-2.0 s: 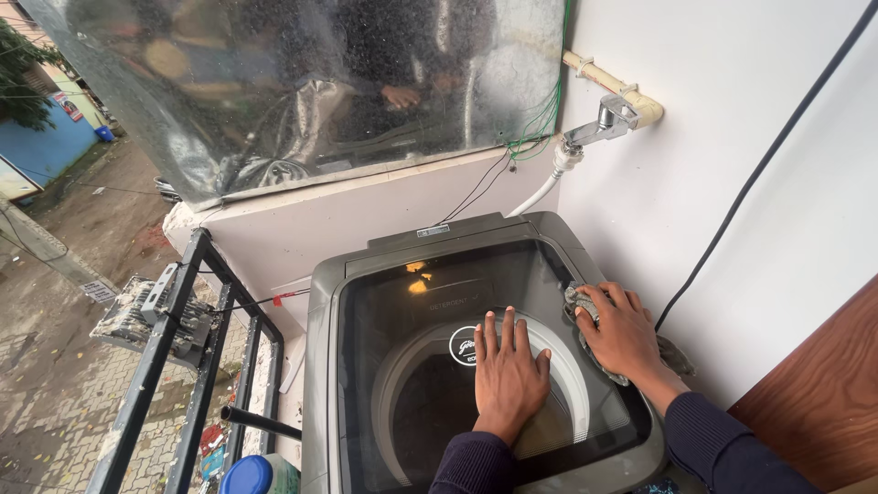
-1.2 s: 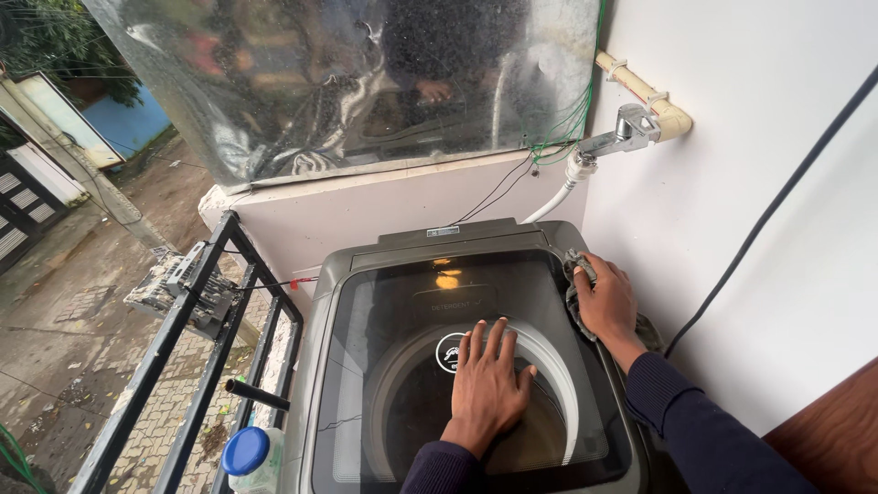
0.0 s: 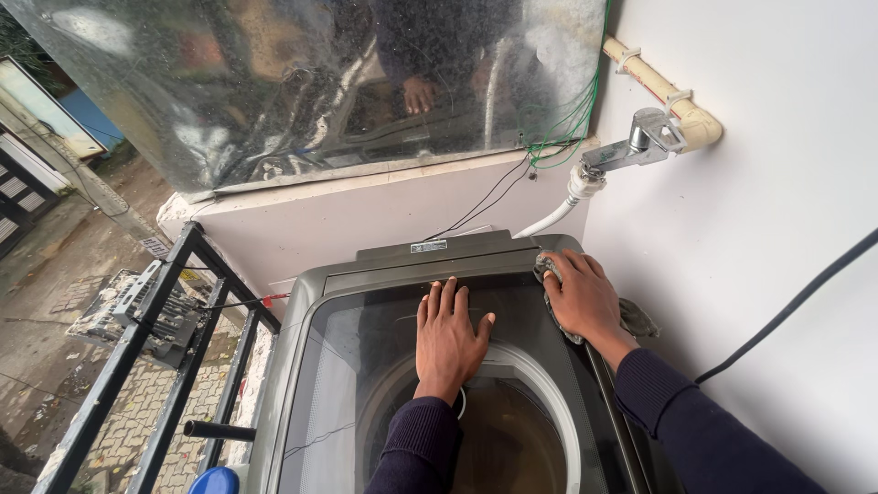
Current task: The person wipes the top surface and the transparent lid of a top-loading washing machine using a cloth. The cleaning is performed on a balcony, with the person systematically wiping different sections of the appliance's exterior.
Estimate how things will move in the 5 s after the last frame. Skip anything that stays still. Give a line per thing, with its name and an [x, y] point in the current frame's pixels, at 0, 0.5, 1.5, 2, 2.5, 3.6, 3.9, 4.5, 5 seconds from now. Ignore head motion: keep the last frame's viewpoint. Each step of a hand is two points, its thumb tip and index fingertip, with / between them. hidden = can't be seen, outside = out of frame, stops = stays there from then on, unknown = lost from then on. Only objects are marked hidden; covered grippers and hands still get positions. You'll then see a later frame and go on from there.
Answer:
grey-green cleaning cloth: [579, 299] [566, 263] [543, 261] [519, 240] [520, 244] [426, 265] [434, 261] [478, 258] [411, 264]
left hand: [490, 316]/[461, 289] [486, 314]/[457, 288] [388, 287]/[373, 269] [366, 285]/[350, 270] [370, 285]/[347, 273] [346, 296]/[342, 279] [344, 295]/[341, 278] [342, 296]/[335, 280] [337, 295]/[326, 280]
right hand: [548, 276]/[549, 255] [540, 239]/[552, 226] [491, 264]/[486, 244] [474, 236]/[476, 222] [465, 243]/[468, 226] [375, 271]/[374, 259] [387, 263]/[388, 251] [427, 251]/[429, 235] [358, 273]/[363, 259]

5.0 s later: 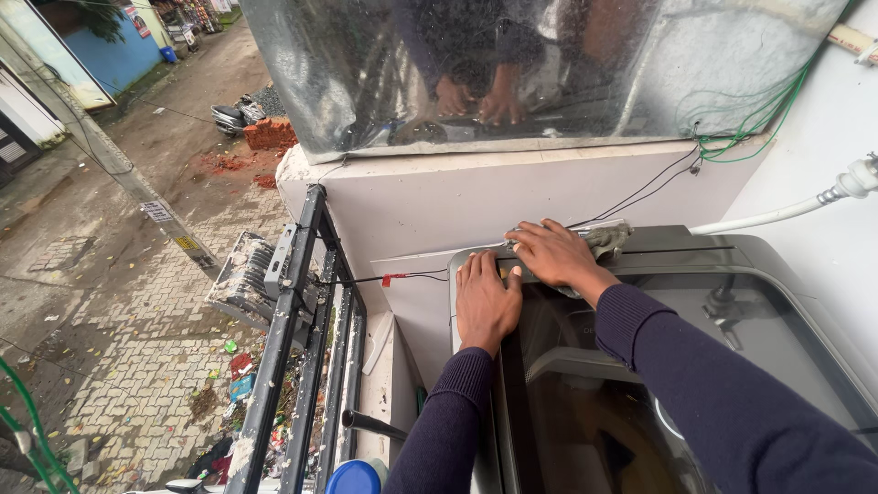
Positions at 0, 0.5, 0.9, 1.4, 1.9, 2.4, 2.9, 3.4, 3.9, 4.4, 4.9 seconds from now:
grey-green cleaning cloth: [579, 247] [573, 272] [566, 277] [530, 253] [518, 256] [524, 311] [526, 343] [521, 291] [541, 285] [523, 340] [560, 445]
left hand: [516, 272]/[493, 254] [495, 277]/[484, 260] [502, 328]/[486, 306] [501, 325]/[488, 306] [473, 315]/[434, 300] [471, 342]/[449, 327] [493, 401]/[465, 375] [489, 398]/[470, 377] [483, 401]/[466, 380] [464, 395]/[457, 378] [464, 400]/[456, 386]
right hand: [515, 250]/[511, 236] [513, 278]/[500, 256] [506, 287]/[498, 266] [474, 265]/[460, 247] [464, 279]/[452, 266] [467, 335]/[456, 318] [468, 370]/[459, 352] [462, 290]/[460, 271] [492, 261]/[489, 242] [470, 343]/[457, 329] [501, 457]/[493, 424]

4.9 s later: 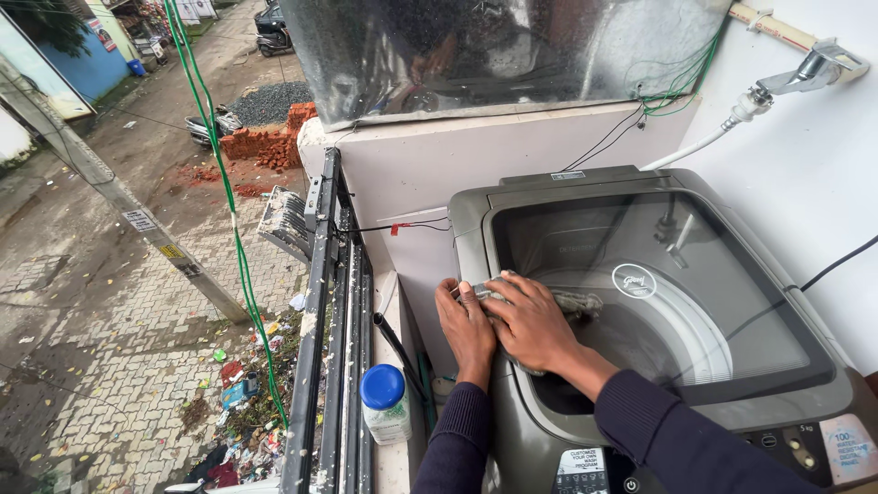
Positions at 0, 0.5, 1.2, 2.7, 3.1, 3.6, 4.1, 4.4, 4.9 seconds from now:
grey-green cleaning cloth: [535, 307] [541, 291] [517, 231] [537, 368] [537, 437] [603, 435] [644, 448] [701, 443] [680, 448]
left hand: [464, 282]/[456, 281] [491, 304]/[475, 294] [477, 307]/[472, 302] [448, 399]/[451, 385] [443, 414]/[456, 399] [501, 387]/[501, 365] [574, 411]/[561, 390] [578, 411]/[570, 400] [569, 414]/[569, 403]
right hand: [494, 321]/[486, 303] [495, 287]/[489, 263] [475, 226]/[469, 211] [484, 393]/[470, 372] [489, 472]/[471, 440] [566, 458]/[550, 427] [590, 455]/[591, 419] [652, 424]/[662, 400] [628, 435]/[640, 412]

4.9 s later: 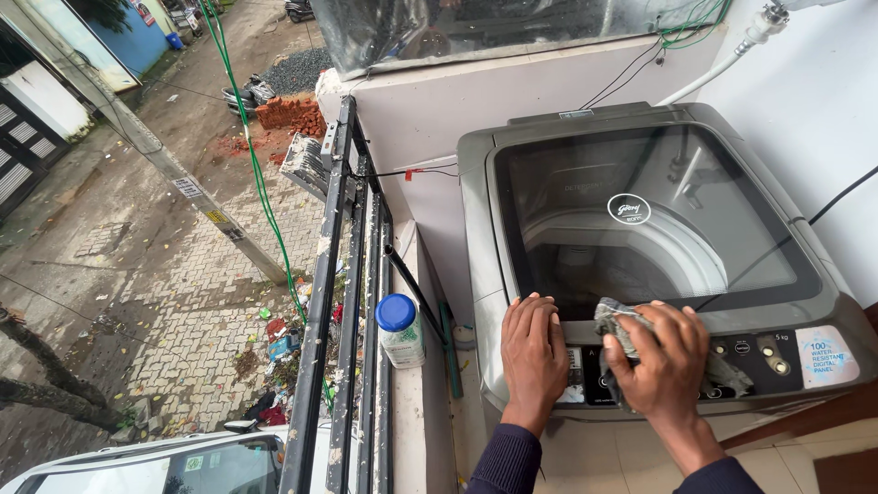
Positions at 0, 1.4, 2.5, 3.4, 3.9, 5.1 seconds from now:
grey-green cleaning cloth: [656, 347] [739, 346] [852, 323] [790, 291] [755, 231] [701, 163]
left hand: [552, 316]/[553, 308] [630, 317]/[625, 312] [785, 308]/[732, 268] [750, 301]/[722, 266] [609, 210]/[584, 185] [538, 191]/[515, 176]
right hand: [607, 336]/[623, 319] [693, 343]/[701, 319] [848, 334]/[873, 307] [751, 291]/[747, 249] [708, 229]/[703, 195] [667, 153]/[670, 131]

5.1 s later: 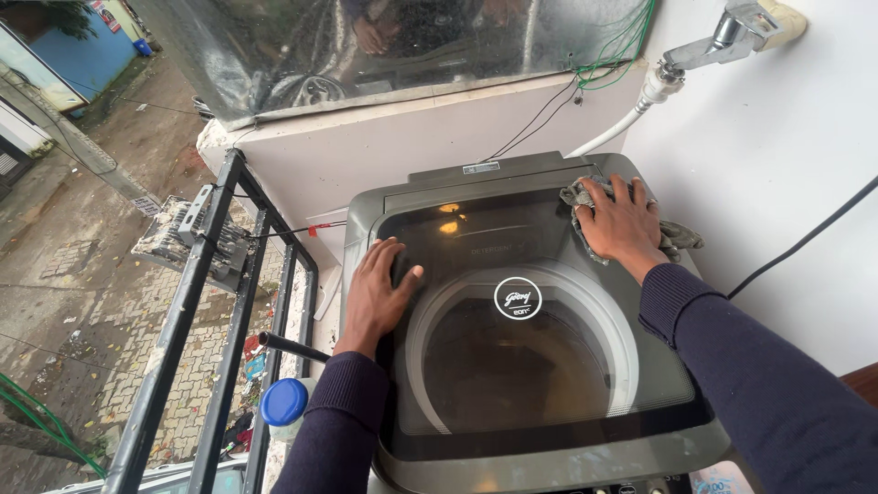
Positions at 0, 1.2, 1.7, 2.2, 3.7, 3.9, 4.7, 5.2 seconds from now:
grey-green cleaning cloth: [617, 220] [451, 218] [421, 234] [439, 247] [645, 250] [599, 248] [430, 275] [457, 292]
left hand: [419, 269]/[399, 246] [389, 249]/[368, 230] [375, 250]/[345, 223] [395, 260]/[376, 234] [384, 285]/[368, 269] [382, 283]/[366, 266] [360, 279]/[357, 266] [371, 291]/[366, 279]
right hand: [579, 209]/[585, 179] [408, 224]/[401, 194] [371, 260]/[365, 234] [392, 265]/[384, 235] [598, 240]/[604, 204] [550, 249]/[552, 211] [383, 286]/[373, 254] [425, 308]/[404, 276]

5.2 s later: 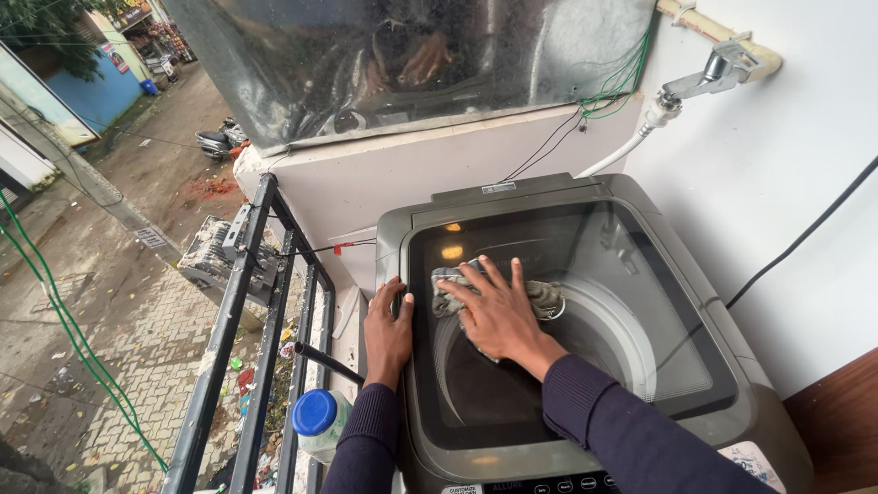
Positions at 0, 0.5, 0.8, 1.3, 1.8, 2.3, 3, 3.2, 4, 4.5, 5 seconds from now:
grey-green cleaning cloth: [490, 295] [629, 279] [667, 286] [629, 304] [542, 288] [487, 295] [489, 398] [527, 383] [661, 375] [512, 395] [518, 409]
left hand: [409, 297]/[403, 286] [408, 298]/[401, 286] [411, 304]/[402, 292] [414, 336]/[402, 312] [412, 335]/[402, 313] [393, 330]/[393, 314] [402, 332]/[397, 321] [408, 344]/[401, 329] [397, 356]/[399, 336] [396, 358]/[399, 340] [413, 363]/[401, 340]
right hand: [462, 310]/[441, 281] [593, 278]/[582, 246] [632, 284]/[634, 249] [582, 308]/[581, 269] [500, 296]/[496, 263] [443, 309]/[437, 280] [467, 438]/[438, 407] [502, 414]/[481, 374] [626, 405]/[603, 355] [489, 443]/[459, 415] [500, 459]/[468, 452]

